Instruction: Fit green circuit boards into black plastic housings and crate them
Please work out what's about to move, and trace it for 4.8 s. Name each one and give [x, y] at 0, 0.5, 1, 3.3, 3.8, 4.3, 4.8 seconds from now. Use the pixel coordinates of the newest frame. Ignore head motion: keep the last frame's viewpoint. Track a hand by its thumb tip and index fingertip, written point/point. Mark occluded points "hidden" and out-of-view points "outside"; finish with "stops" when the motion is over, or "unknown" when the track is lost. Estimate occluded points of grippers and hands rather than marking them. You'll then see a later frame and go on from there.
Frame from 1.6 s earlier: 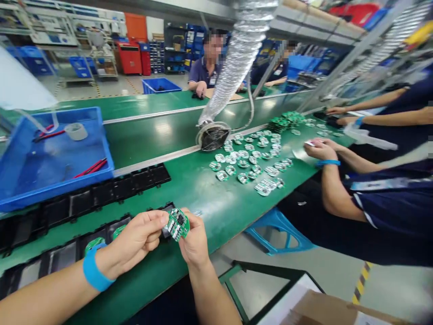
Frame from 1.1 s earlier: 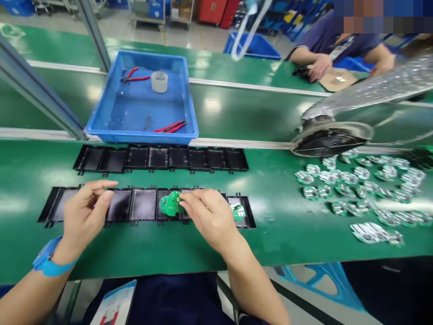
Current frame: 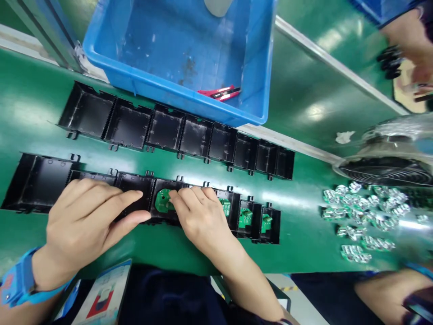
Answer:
round green circuit board: [164, 200] [167, 200] [168, 198] [205, 196] stops
round green circuit board: hidden hidden hidden hidden hidden [374, 262] [294, 298]
left hand: [141, 211]/[142, 194] [150, 221]/[158, 206] [153, 221]/[167, 205] unknown
right hand: [176, 198]/[175, 198] [187, 216]/[189, 201] [163, 234]/[175, 205] [383, 279]/[359, 256] unknown

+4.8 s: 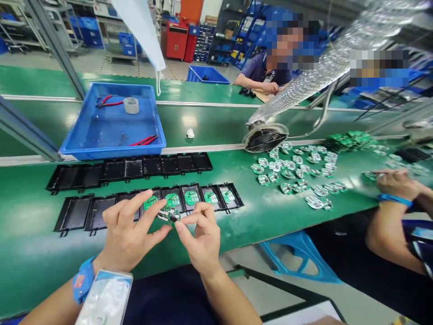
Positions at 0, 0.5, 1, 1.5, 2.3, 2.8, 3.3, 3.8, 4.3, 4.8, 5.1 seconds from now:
round green circuit board: [169, 215] [105, 236] [126, 210] [129, 207] [126, 203] [131, 203] stops
left hand: [164, 219]/[161, 202] [96, 263]/[122, 219] [110, 230]/[103, 215] [119, 217]/[119, 216] [122, 219]/[122, 212] [123, 224]/[129, 207] [121, 223]/[130, 209] [122, 221]/[130, 208] [122, 221]/[130, 207] [124, 219]/[131, 209] [128, 220]/[134, 208]
right hand: [179, 221]/[178, 225] [115, 230]/[114, 219] [130, 202]/[129, 201] [135, 201]/[130, 199] [133, 200]/[133, 196] [126, 222]/[135, 207] [127, 220]/[135, 207] [123, 224]/[131, 201] [122, 222]/[129, 202] [156, 229]/[156, 222] [167, 235]/[165, 230]

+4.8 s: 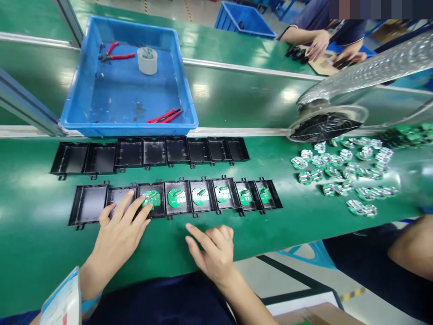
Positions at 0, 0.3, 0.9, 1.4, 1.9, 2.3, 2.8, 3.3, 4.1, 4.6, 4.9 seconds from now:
round green circuit board: hidden hidden hidden hidden hidden hidden [316, 175] [319, 175] [341, 230] [150, 227] [113, 213]
left hand: [147, 217]/[154, 206] [152, 217]/[158, 204] [147, 218]/[155, 201] [147, 217]/[156, 202] [143, 220]/[150, 214] [272, 220]/[258, 215] [309, 168]/[298, 168] [310, 169]/[297, 169] [336, 224]/[303, 224] [76, 216]/[82, 194] [108, 230]/[103, 205]
right hand: [189, 235]/[187, 225] [199, 240]/[196, 233] [199, 239]/[196, 232] [199, 239]/[196, 232] [212, 245]/[208, 240] [297, 238]/[288, 251] [306, 227]/[299, 241] [305, 228]/[297, 240] [312, 220]/[289, 214] [166, 213]/[161, 210] [123, 204]/[125, 200]

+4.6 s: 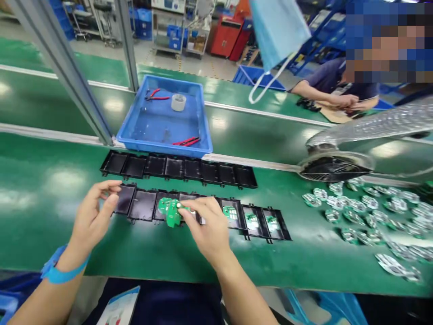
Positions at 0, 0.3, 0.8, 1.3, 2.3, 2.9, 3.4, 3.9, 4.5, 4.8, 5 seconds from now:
round green circuit board: [172, 212] [141, 205] [143, 203] [143, 202] [147, 202] [147, 202] [144, 199] hidden hidden hidden hidden
left hand: [124, 196]/[126, 184] [131, 220]/[131, 198] [129, 215]/[134, 209] [126, 215]/[134, 213] [136, 220]/[144, 204] [138, 218]/[144, 205] unknown
right hand: [183, 208]/[180, 205] [147, 201]/[149, 198] [149, 199]/[150, 197] [152, 197]/[150, 196] [138, 224]/[151, 205] [140, 220]/[151, 204] [138, 224]/[148, 203] [314, 252]/[297, 244] [325, 262]/[307, 258] stops

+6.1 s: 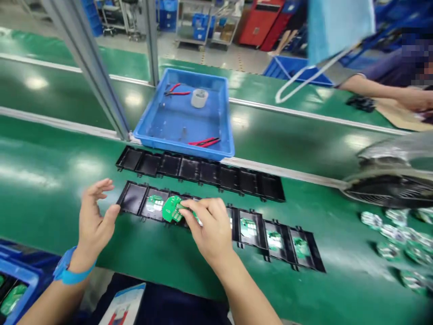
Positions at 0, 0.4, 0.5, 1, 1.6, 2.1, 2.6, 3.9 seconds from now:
round green circuit board: [173, 209] [127, 194] [127, 194] [129, 192] [130, 194] [133, 193] stops
left hand: [121, 204]/[109, 178] [129, 214]/[113, 186] [129, 213]/[115, 186] [129, 213]/[127, 202] [129, 212]/[127, 203] [132, 212]/[133, 200] stops
right hand: [185, 208]/[183, 203] [139, 195]/[139, 192] [138, 195]/[139, 192] [139, 193]/[138, 191] [140, 193]/[139, 192] [123, 215]/[138, 202] stops

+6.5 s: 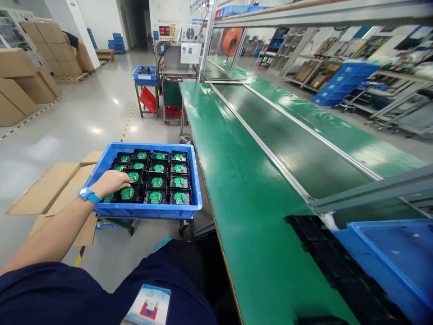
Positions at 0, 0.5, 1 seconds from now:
left hand: [131, 184]/[130, 185] [133, 187]/[129, 187] outside

